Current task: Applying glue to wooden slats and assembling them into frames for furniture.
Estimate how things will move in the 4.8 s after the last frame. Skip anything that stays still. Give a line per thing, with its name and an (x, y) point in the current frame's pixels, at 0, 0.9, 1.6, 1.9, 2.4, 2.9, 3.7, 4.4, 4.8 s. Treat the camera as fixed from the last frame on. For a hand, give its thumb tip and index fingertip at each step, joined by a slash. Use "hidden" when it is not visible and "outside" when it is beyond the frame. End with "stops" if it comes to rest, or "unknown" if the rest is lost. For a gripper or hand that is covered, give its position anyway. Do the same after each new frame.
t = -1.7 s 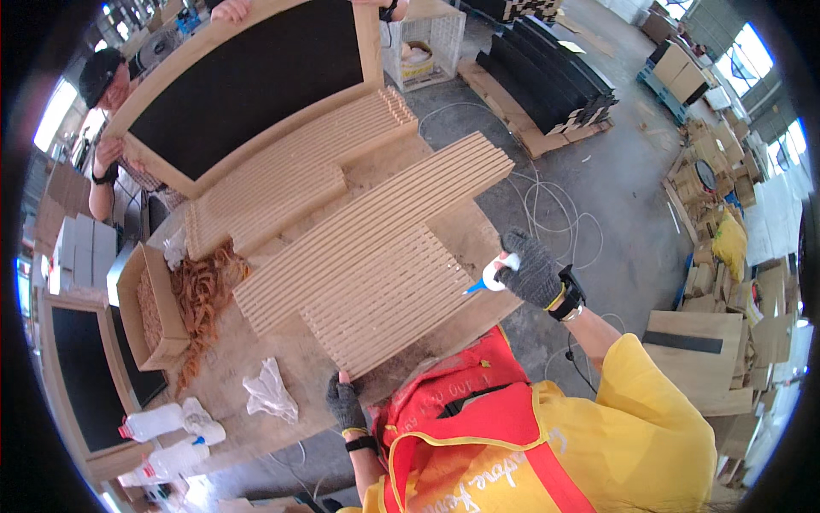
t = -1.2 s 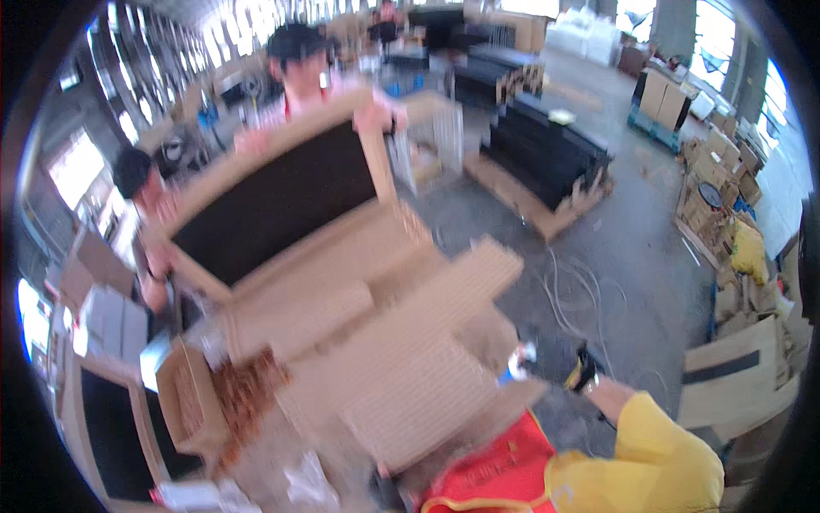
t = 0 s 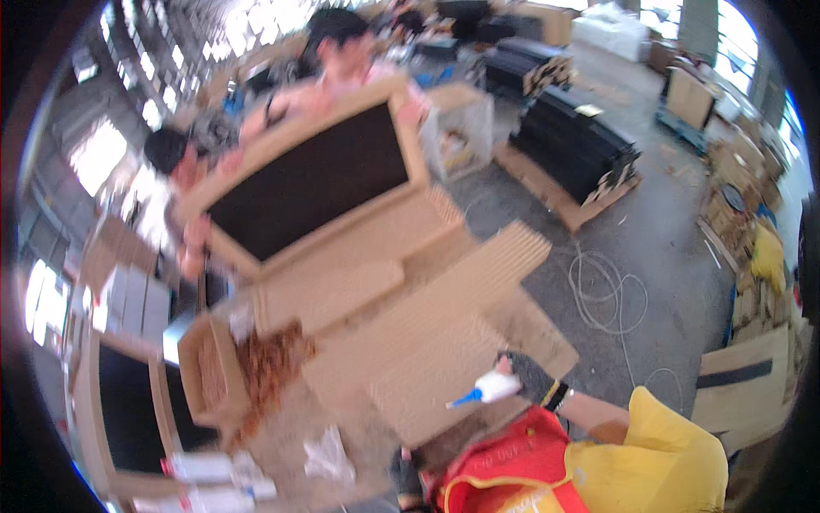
white glue bottle with blue nozzle: (495, 386) (443, 426) (448, 421) (467, 414) (498, 388) (527, 363) (546, 344) (550, 339) (559, 333)
right hand: (500, 369)/(503, 370) (450, 411)/(463, 402) (449, 425)/(455, 404) (465, 418)/(468, 396) (496, 389)/(506, 377) (524, 365)/(534, 354) (550, 340)/(551, 321) (556, 331)/(556, 311) (570, 317)/(570, 306)

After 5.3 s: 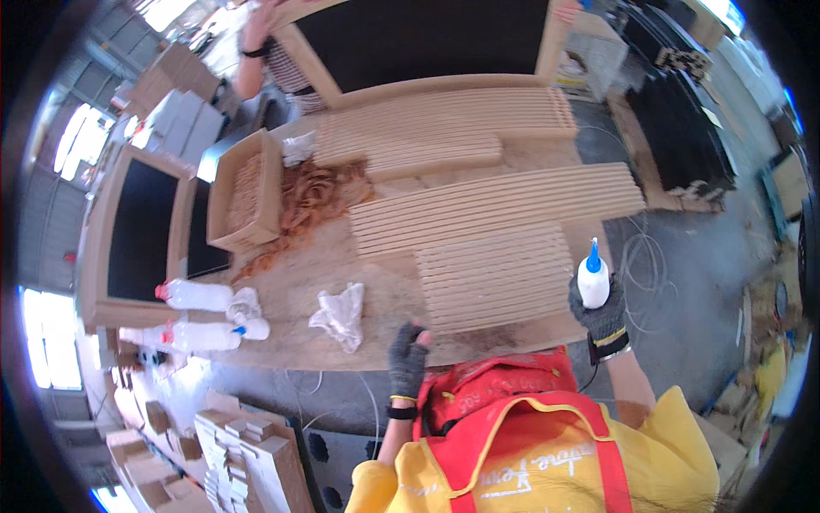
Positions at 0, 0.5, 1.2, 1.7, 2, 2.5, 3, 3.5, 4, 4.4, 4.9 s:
white glue bottle with blue nozzle: (593, 280) (383, 317) (326, 305) (288, 295) stops
crumpled white rag: (340, 315) (340, 315) (340, 315) (350, 307) (354, 312) (507, 278) (618, 272) (623, 269) (623, 302) (546, 222) (629, 236)
left hand: (428, 334)/(422, 324) (383, 325)/(368, 306) (341, 310)/(325, 300) (353, 319)/(339, 305) (363, 319)/(361, 303) (500, 303)/(498, 290) (518, 336)/(521, 281) (507, 330)/(514, 287) (510, 329)/(517, 287) (509, 288)/(494, 254) (519, 284)/(502, 253)
right hand: (615, 273)/(587, 268) (404, 308)/(395, 317) (416, 319)/(416, 329) (401, 321)/(404, 325) (391, 321)/(392, 287) (507, 296)/(496, 277) (597, 290)/(604, 272) (610, 281)/(609, 271) (613, 309)/(613, 299) (555, 249)/(548, 235) (628, 242)/(630, 228)

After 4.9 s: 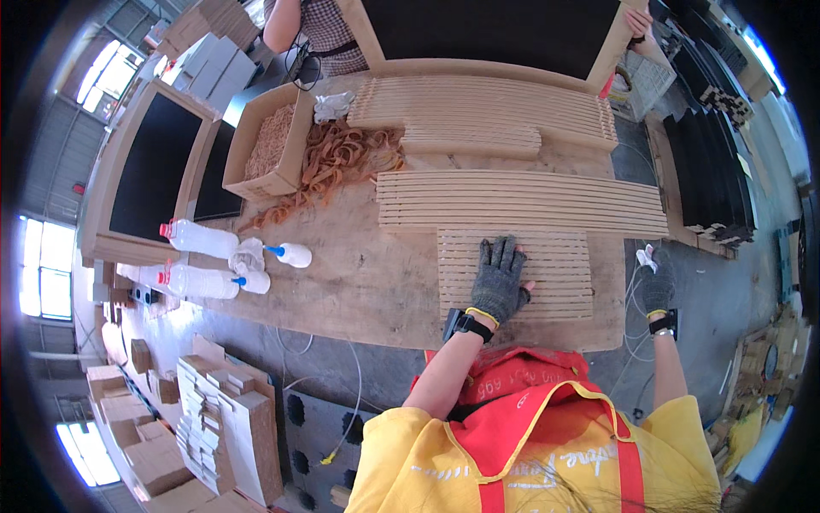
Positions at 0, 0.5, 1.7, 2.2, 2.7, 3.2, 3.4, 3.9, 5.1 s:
crumpled white rag: (647, 258) (529, 258) (357, 231) stops
bundle of short wooden slats: (528, 309) (528, 309) (528, 309) (512, 308) (515, 308) (516, 312) (516, 313) (488, 323) (485, 322)
left hand: (532, 284)/(521, 250) (539, 294)/(533, 265) (445, 330)/(430, 299) (453, 335)/(434, 301) (454, 327)/(436, 296) (458, 331)/(440, 296) (459, 334)/(444, 297) (379, 322)/(366, 299) (374, 323)/(339, 313)
right hand: (644, 263)/(648, 250) (558, 261)/(538, 246) (525, 332)/(522, 295) (525, 328)/(517, 293) (526, 327)/(519, 292) (526, 329)/(521, 299) (527, 329)/(527, 299) (498, 343)/(498, 312) (493, 337)/(494, 306)

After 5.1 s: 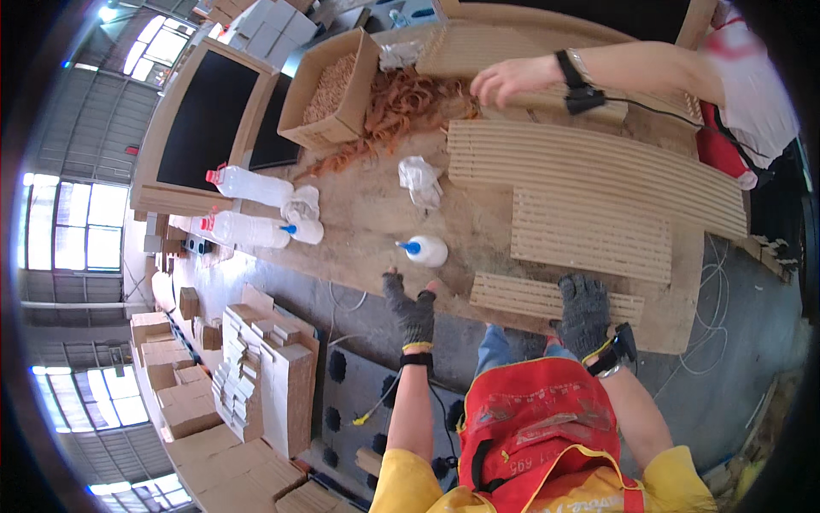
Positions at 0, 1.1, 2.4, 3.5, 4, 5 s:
white glue bottle with blue nozzle: (427, 251) (427, 251) (427, 251) (427, 251) (450, 255) (468, 400)
bundle of short wooden slats: (551, 300) (543, 306) (537, 283) (406, 371) (416, 375) (438, 382)
left hand: (430, 286)/(392, 272) (515, 351)/(517, 344) (501, 322)/(500, 308) (418, 363)/(398, 352) (431, 367)/(396, 358) (456, 377)/(434, 368)
right hand: (556, 318)/(563, 284) (553, 332)/(566, 286) (549, 290)/(553, 256) (427, 255)/(423, 234) (406, 240)/(406, 226) (493, 343)/(470, 333)

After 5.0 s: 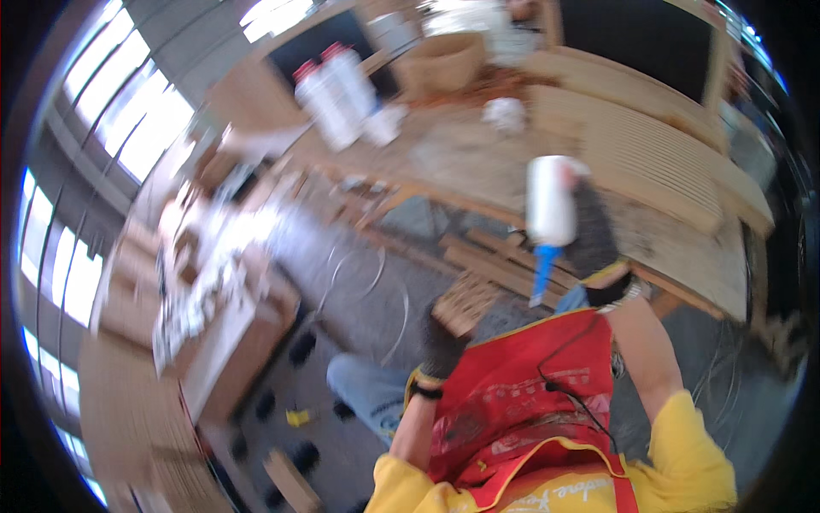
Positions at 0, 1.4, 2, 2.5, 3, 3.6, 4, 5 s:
white glue bottle with blue nozzle: (551, 212) (457, 233) (446, 246) (445, 250) (443, 282) (455, 259) (456, 262) (465, 265)
bundle of short wooden slats: (464, 305) (475, 334) (473, 340) (475, 341) (466, 343) (473, 342) (468, 340) (460, 335)
left hand: (478, 328)/(458, 300) (476, 354)/(454, 330) (473, 359)/(449, 336) (474, 360)/(450, 336) (473, 359)/(447, 332) (472, 359)/(450, 341) (470, 358)/(446, 338) (463, 353)/(437, 336)
right hand: (575, 179)/(550, 172) (459, 204)/(461, 193) (434, 236)/(448, 200) (428, 243)/(449, 202) (441, 271)/(427, 281) (435, 265)/(452, 209) (435, 274)/(458, 210) (449, 255)/(462, 209)

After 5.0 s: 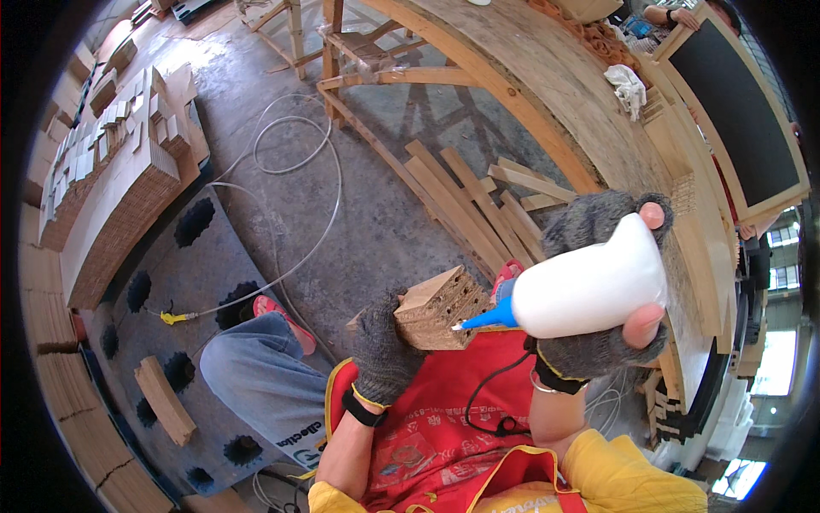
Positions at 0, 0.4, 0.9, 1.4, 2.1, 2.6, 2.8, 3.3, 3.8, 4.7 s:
white glue bottle with blue nozzle: (586, 286) (590, 279) (584, 286) (593, 305) (581, 324) (586, 327) (604, 262) (592, 261) (573, 288) (578, 299)
left hand: (433, 336)/(405, 300) (439, 338)/(408, 302) (433, 337)/(402, 301) (420, 326)/(407, 306) (409, 320)/(402, 301) (421, 326)/(404, 303) (423, 330)/(411, 306) (432, 335)/(410, 308) stops
right hand: (652, 320)/(642, 207) (648, 306)/(646, 201) (631, 349)/(644, 225) (626, 367)/(626, 237) (584, 363)/(624, 252) (613, 412)/(663, 276) (663, 304)/(667, 192) (625, 299)/(653, 185) (546, 352)/(648, 210) (544, 363)/(618, 233)

